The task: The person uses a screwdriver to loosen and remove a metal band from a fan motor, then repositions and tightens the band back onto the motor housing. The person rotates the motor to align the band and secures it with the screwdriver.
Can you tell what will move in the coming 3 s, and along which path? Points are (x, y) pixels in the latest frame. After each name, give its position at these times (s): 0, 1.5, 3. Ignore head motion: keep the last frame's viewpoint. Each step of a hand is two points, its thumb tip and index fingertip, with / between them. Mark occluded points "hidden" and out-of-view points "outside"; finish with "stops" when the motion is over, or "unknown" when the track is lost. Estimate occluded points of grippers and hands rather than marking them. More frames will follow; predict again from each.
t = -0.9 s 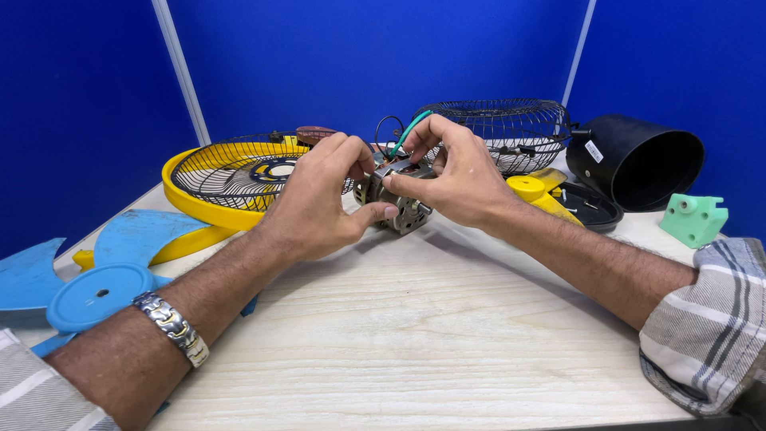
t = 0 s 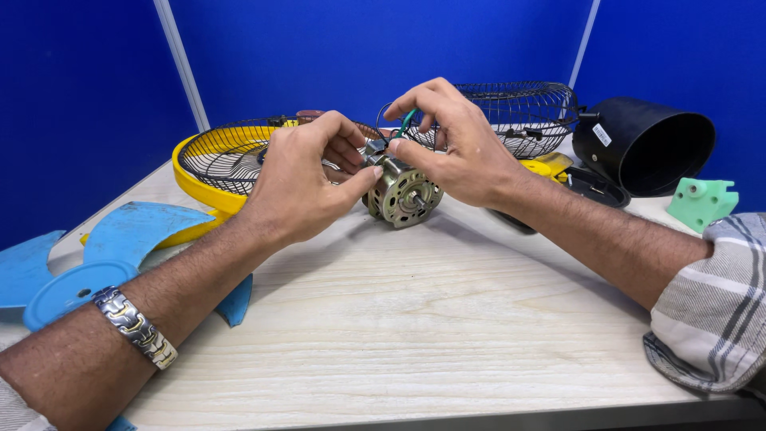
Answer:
left hand: (375, 170)/(361, 148) (367, 166)/(349, 137) (378, 167)/(347, 139)
right hand: (396, 149)/(391, 125) (375, 176)/(369, 150) (374, 196)/(378, 152)

